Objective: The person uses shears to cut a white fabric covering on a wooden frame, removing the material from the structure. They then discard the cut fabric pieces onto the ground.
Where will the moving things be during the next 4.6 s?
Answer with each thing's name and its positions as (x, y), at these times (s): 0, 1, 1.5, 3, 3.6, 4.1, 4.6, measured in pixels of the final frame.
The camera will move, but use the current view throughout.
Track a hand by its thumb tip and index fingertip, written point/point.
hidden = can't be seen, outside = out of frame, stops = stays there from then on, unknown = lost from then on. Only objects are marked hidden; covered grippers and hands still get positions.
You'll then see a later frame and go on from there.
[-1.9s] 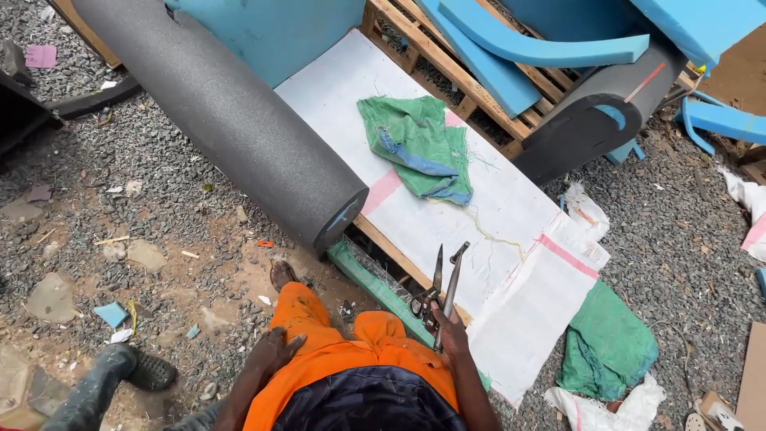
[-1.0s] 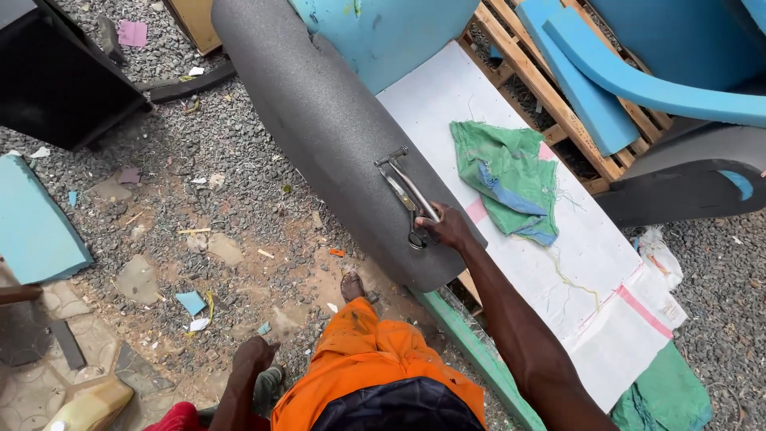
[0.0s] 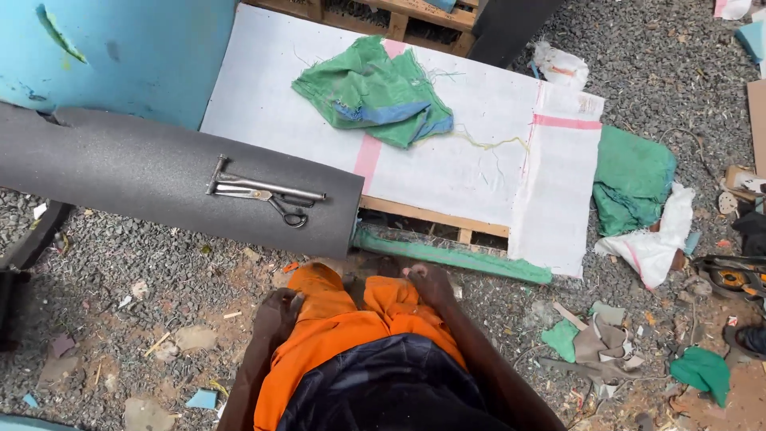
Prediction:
left hand: (300, 293)/(293, 298) (272, 265)/(271, 268) (286, 264)/(286, 261) (359, 253)/(354, 253) (381, 227)/(376, 229) (381, 185)/(376, 186) (357, 261)/(352, 262)
right hand: (407, 266)/(410, 278) (336, 305)/(333, 280) (345, 292)/(345, 290) (406, 301)/(404, 296) (434, 264)/(430, 263) (427, 267)/(425, 265) (395, 295)/(394, 291)

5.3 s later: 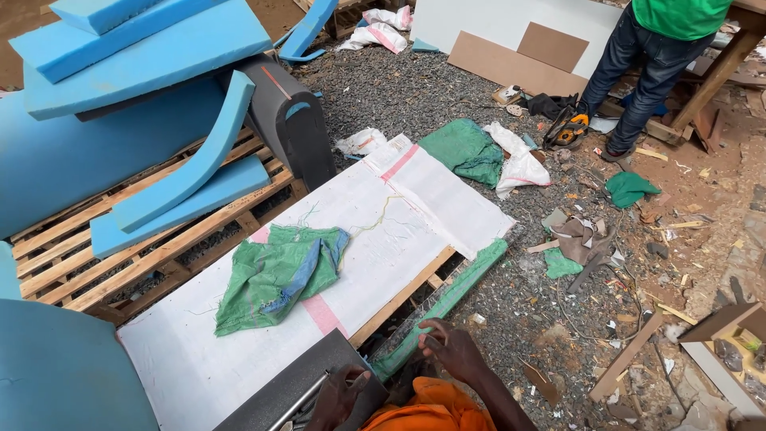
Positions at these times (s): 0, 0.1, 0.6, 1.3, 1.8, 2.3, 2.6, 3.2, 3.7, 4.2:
left hand: (369, 370)/(369, 378) (375, 363)/(375, 368) (370, 346)/(367, 351) (367, 338)/(367, 342) (364, 366)/(361, 369) (362, 352)/(353, 355) (355, 301)/(335, 302) (358, 309)/(340, 320) (333, 329)/(337, 310) (318, 303)/(326, 292)
right hand: (421, 335)/(418, 326) (419, 316)/(417, 300) (406, 299)/(403, 288) (416, 263)/(412, 252) (409, 294)/(401, 290) (414, 343)/(414, 361) (404, 397)/(403, 407) (376, 407)/(372, 416) (397, 381)/(400, 395) (423, 388)/(414, 406)

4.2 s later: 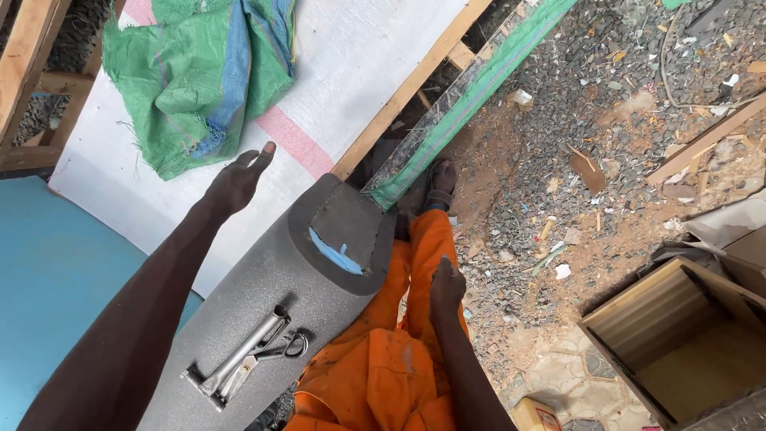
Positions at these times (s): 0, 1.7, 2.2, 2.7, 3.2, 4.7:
left hand: (262, 173)/(271, 146) outside outside/(401, 374) outside (657, 360)/(652, 317) outside
right hand: (444, 256)/(432, 280) outside unknown

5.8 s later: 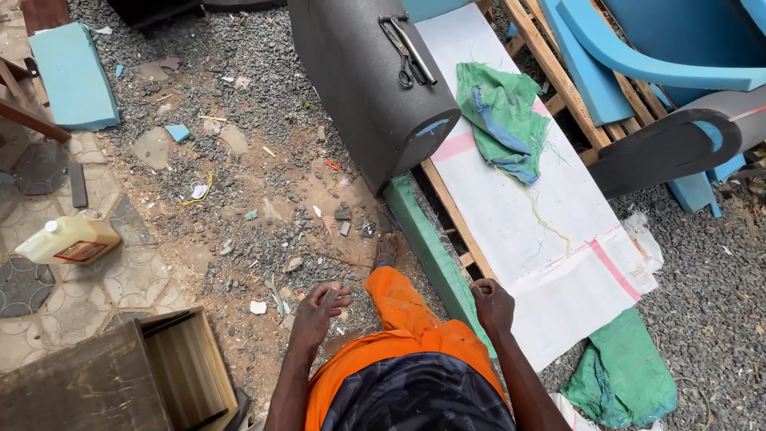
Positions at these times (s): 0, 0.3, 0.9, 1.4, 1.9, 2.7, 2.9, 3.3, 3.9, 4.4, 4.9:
black-handled metal shears: (402, 55) (402, 55) (402, 55) (395, 50) (395, 30) outside outside outside outside stops
steel hammer: (410, 50) (410, 50) (410, 50) (400, 45) (399, 29) outside outside outside outside outside outside
left hand: (335, 287)/(342, 285) (314, 204)/(322, 215) (299, 124)/(304, 139) (253, 29)/(263, 51) outside outside outside outside outside outside outside
right hand: (472, 285)/(472, 285) (441, 184)/(441, 188) (401, 53)/(414, 48) (394, 51)/(406, 52) (390, 34)/(400, 37) outside outside outside outside outside outside

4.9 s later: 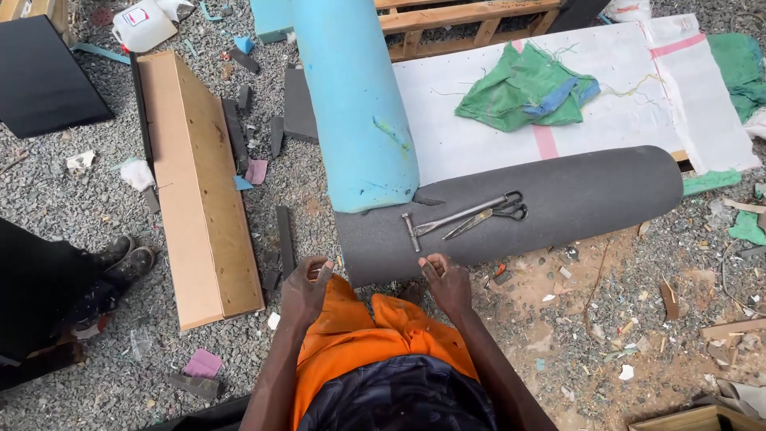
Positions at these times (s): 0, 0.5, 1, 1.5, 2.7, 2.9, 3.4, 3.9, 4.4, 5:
left hand: (328, 264)/(325, 262) (367, 142)/(369, 124) (392, 135)/(404, 124) (397, 132)/(401, 132) (395, 135)/(403, 143) (393, 139)/(398, 148) (394, 139)/(398, 147) (386, 122)/(393, 119) (385, 123)/(388, 123) (385, 127)/(384, 128)
right hand: (421, 262)/(425, 266) (383, 165)/(380, 179) (389, 147)/(384, 158) (392, 143)/(389, 152) (404, 151)/(396, 164) (401, 156)/(394, 169) (403, 166)/(397, 175) (388, 140)/(382, 152) stops

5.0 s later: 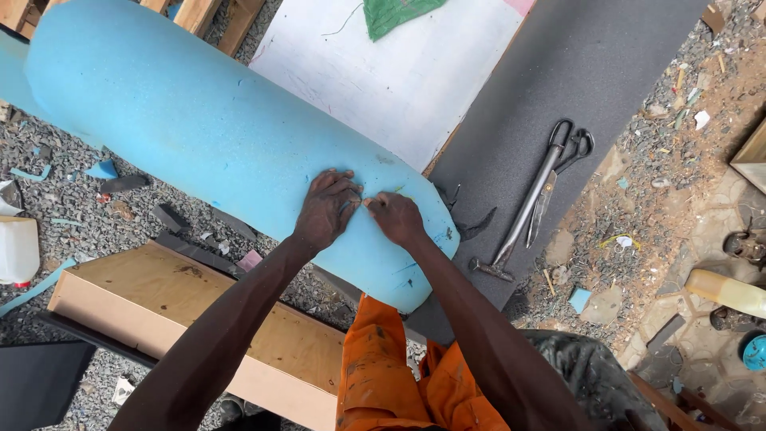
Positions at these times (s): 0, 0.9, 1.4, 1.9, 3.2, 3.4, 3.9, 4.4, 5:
black-handled metal shears: (552, 182) (552, 182) (552, 182) (552, 182) (573, 174) (605, 238) (585, 360) outside (569, 385)
steel hammer: (527, 206) (527, 206) (527, 206) (527, 206) (548, 231) (590, 312) (590, 397) outside (482, 409)
left hand: (358, 202)/(357, 202) (356, 240)/(359, 207) (355, 240)/(359, 209) (388, 263)/(364, 222) (309, 369)/(308, 365) (313, 342)/(314, 336) (311, 267)/(336, 260) (349, 295)/(365, 295) (444, 397)/(437, 393)
right hand: (372, 199)/(378, 217) (402, 212)/(406, 225) (404, 210)/(408, 225) (477, 282)/(476, 283) (564, 202)/(564, 206) (590, 273)/(575, 276) unknown

